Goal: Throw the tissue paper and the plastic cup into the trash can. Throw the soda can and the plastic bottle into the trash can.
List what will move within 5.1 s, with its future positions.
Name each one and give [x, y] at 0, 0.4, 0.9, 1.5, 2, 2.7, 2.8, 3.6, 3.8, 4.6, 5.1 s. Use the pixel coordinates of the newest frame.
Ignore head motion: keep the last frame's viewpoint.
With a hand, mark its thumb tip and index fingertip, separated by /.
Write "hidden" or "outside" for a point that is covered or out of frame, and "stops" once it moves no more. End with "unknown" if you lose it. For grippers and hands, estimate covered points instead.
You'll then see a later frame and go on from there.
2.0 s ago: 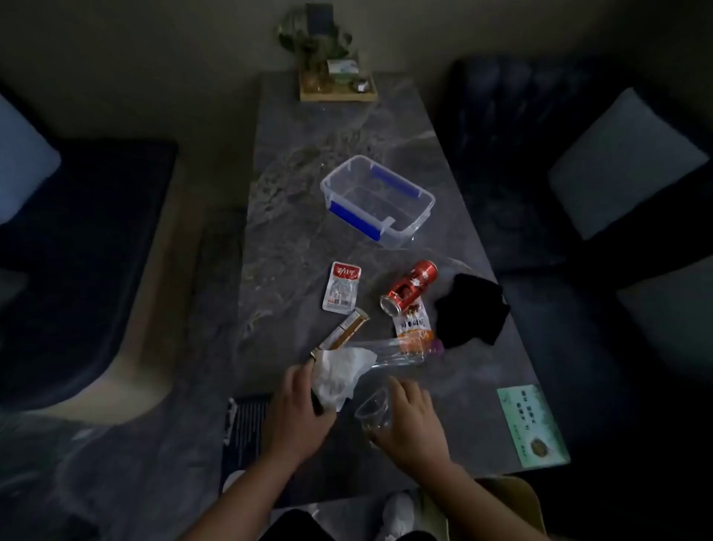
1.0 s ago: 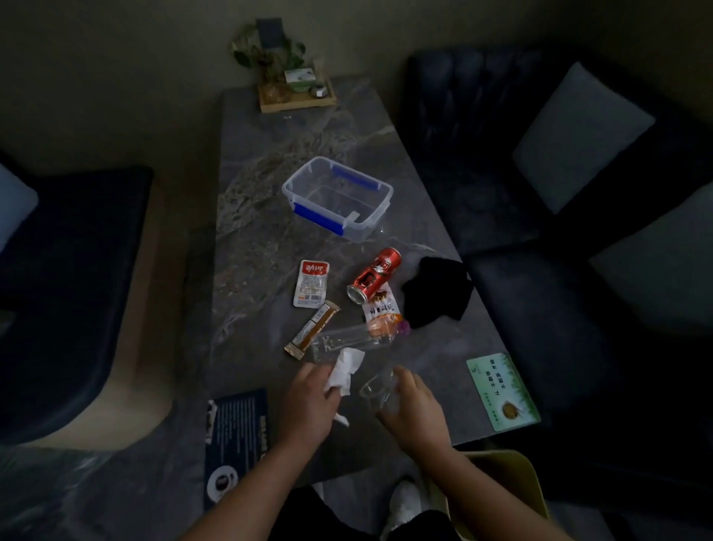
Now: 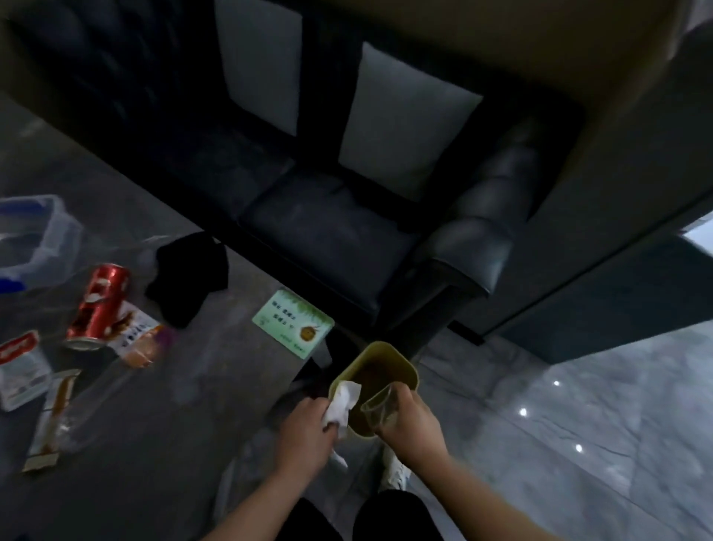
white tissue paper: [342, 405] [359, 396] [355, 389] [363, 376] stops
clear plastic cup: [381, 408] [395, 398] [378, 394] hidden hidden hidden hidden hidden hidden hidden hidden
clear plastic bottle: [108, 393] [108, 393] [108, 393] [108, 393] [108, 393] [108, 393] [108, 393] [108, 393] [108, 393] [127, 372] [91, 393]
left hand: [337, 420]/[332, 419] [357, 403]/[355, 404] [353, 392]/[348, 393] [356, 399]/[353, 390] [363, 412]/[353, 403] [306, 484]/[289, 470] [284, 497]/[267, 479] outside [80, 525]/[55, 503] [112, 401]/[96, 369] [89, 421]/[56, 397]
right hand: [373, 419]/[385, 393] [390, 412]/[398, 385] [374, 398]/[382, 378] [378, 403]/[380, 383] [386, 400]/[390, 382] [341, 447]/[344, 412] [319, 460]/[323, 422] [154, 502]/[158, 452] [132, 456]/[125, 416] [107, 315]/[58, 296] [100, 317]/[74, 297]

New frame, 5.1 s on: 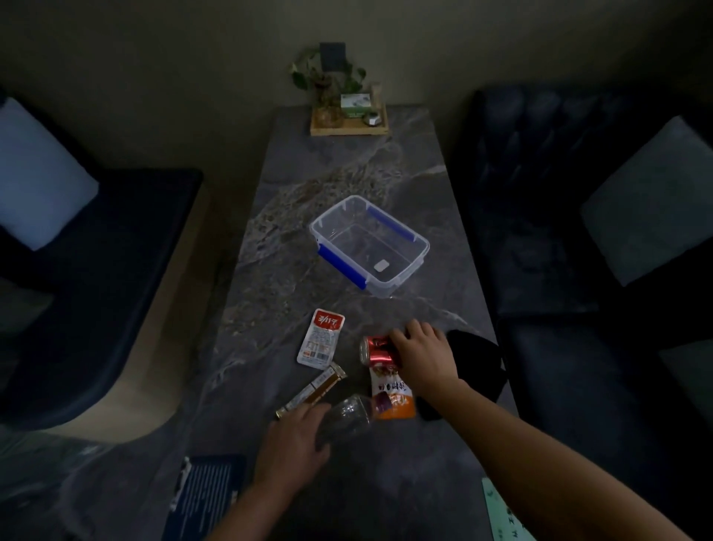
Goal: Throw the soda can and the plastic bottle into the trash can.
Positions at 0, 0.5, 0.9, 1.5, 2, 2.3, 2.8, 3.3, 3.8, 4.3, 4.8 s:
red soda can: [384, 350] [407, 383] [426, 467] outside outside outside outside outside outside stops
clear plastic bottle: [348, 417] [343, 418] [343, 458] outside outside outside outside outside hidden hidden hidden
left hand: [333, 440]/[331, 398] [330, 445]/[326, 400] [320, 481]/[326, 438] outside outside outside outside outside outside outside outside
right hand: [390, 362]/[388, 332] [405, 410]/[418, 374] [410, 498]/[439, 470] outside outside outside outside outside outside outside outside

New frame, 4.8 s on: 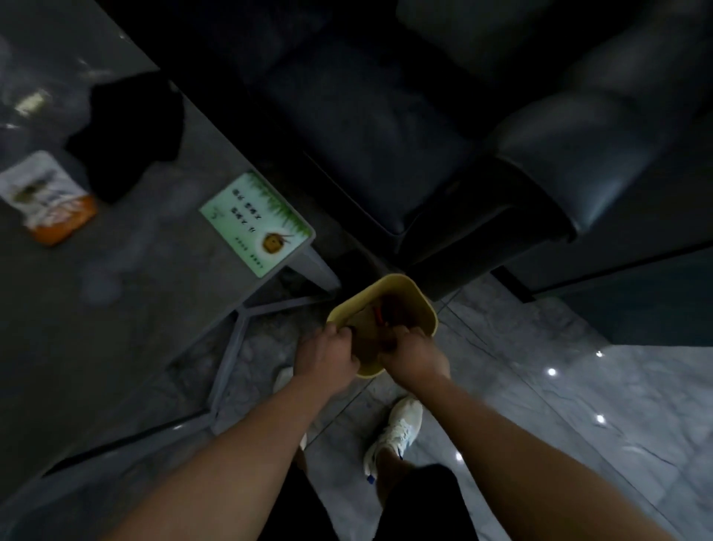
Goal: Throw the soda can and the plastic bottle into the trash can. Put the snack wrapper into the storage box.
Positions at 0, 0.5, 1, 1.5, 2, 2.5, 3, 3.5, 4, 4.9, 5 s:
orange and white snack packet: [47, 197] [47, 197] [47, 197] [47, 197] [47, 197] [47, 201] [45, 209] outside outside outside outside
left hand: [354, 353]/[344, 340] [303, 417]/[284, 392] [103, 452]/[97, 415] outside outside outside outside outside outside outside outside
right hand: [380, 351]/[392, 329] [340, 388]/[356, 356] [175, 401]/[196, 351] [13, 375]/[42, 312] outside/[10, 204] [25, 197]/[46, 161] [40, 198]/[44, 181] outside outside outside outside

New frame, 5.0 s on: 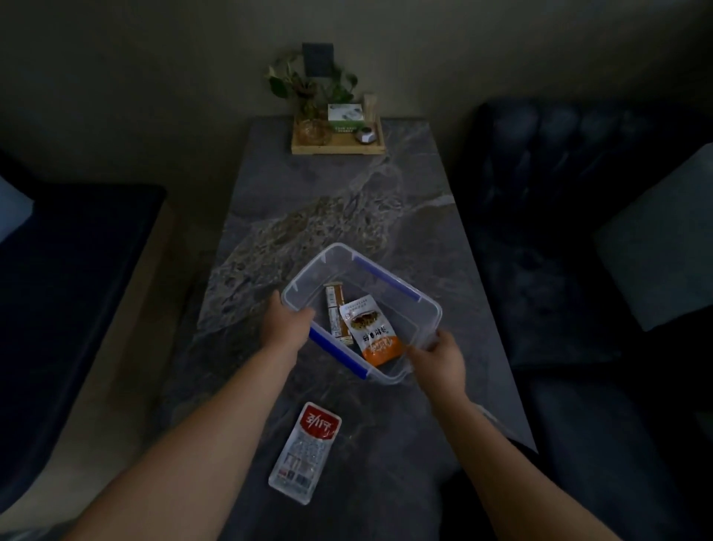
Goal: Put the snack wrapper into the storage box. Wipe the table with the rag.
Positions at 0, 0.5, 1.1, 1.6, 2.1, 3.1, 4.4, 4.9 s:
red and silver snack packet: [305, 452] [305, 452] [305, 452] [315, 448] [326, 429] [313, 330] stops
clear storage box with blue clips: [361, 313] [323, 331] stops
black rag: [474, 508] [474, 508] [474, 508] [474, 508] [474, 508] [474, 508] outside outside
left hand: [310, 310]/[280, 288] [266, 367]/[246, 348] [248, 435]/[236, 399] [242, 433]/[235, 394] [241, 433]/[234, 394] [242, 433]/[236, 395] outside outside
right hand: [409, 342]/[423, 333] [388, 313]/[388, 303] [318, 439]/[322, 412] [316, 447]/[326, 399] [328, 423]/[332, 402] [350, 331]/[345, 323] outside/[548, 526] outside

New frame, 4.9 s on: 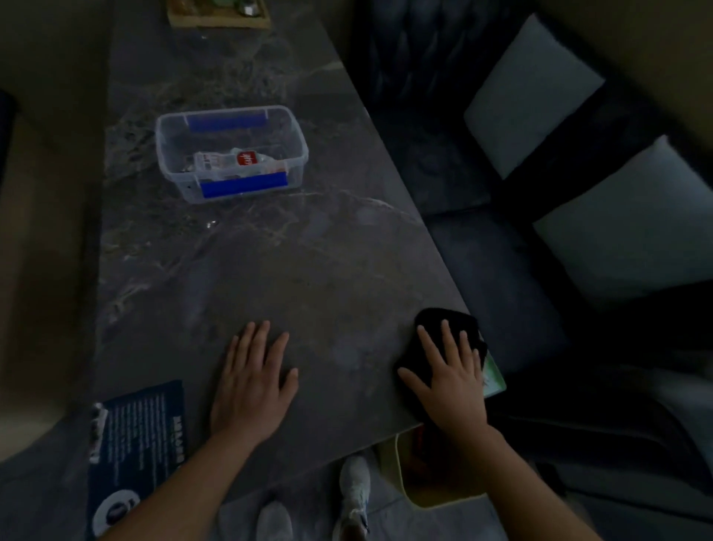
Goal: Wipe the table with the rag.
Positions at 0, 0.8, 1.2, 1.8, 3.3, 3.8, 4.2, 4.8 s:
black rag: [443, 348] [420, 360] [404, 364] [417, 320] [387, 291] [413, 306] [366, 348] [277, 356]
left hand: [291, 371]/[279, 337] [291, 369]/[278, 335] [291, 368]/[278, 335] [291, 369]/[278, 334] [284, 362]/[281, 333] [286, 361]/[282, 331] [168, 405]/[166, 377] [169, 427]/[155, 390]
right hand: [399, 367]/[422, 325] [394, 385]/[396, 340] [387, 402]/[382, 354] [384, 327]/[396, 288] [358, 301]/[365, 266] [380, 309]/[394, 277] [336, 359]/[345, 320] [236, 378]/[251, 328]

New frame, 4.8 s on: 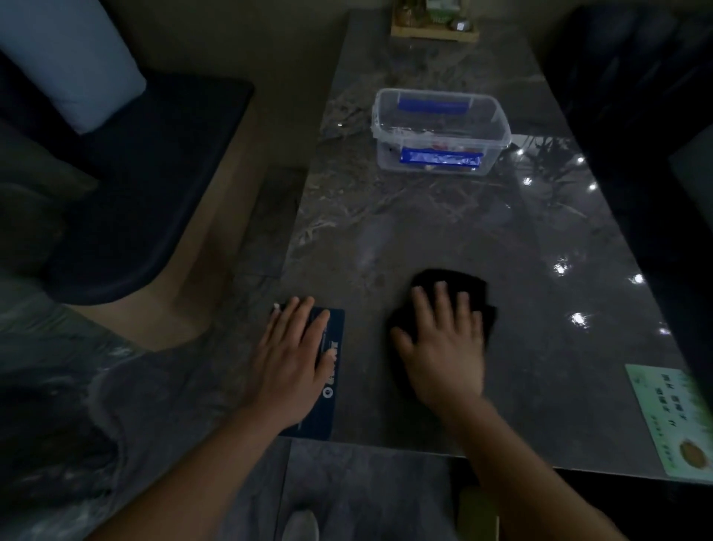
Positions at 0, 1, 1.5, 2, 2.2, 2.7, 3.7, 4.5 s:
black rag: [442, 321] [420, 271] [420, 259] [408, 258] [418, 238] [404, 231] [403, 258] [535, 290]
left hand: [330, 345]/[321, 311] [326, 291]/[331, 273] [330, 293]/[331, 278] [331, 295]/[331, 275] [331, 294]/[331, 273] [329, 295]/[323, 277] [330, 296]/[319, 284] [450, 244]/[436, 218]
right hand: [394, 328]/[417, 287] [391, 274]/[400, 238] [387, 278]/[396, 238] [388, 290]/[379, 248] [390, 253]/[388, 216] [368, 238]/[372, 202] [387, 292]/[375, 251] [508, 342]/[501, 283]

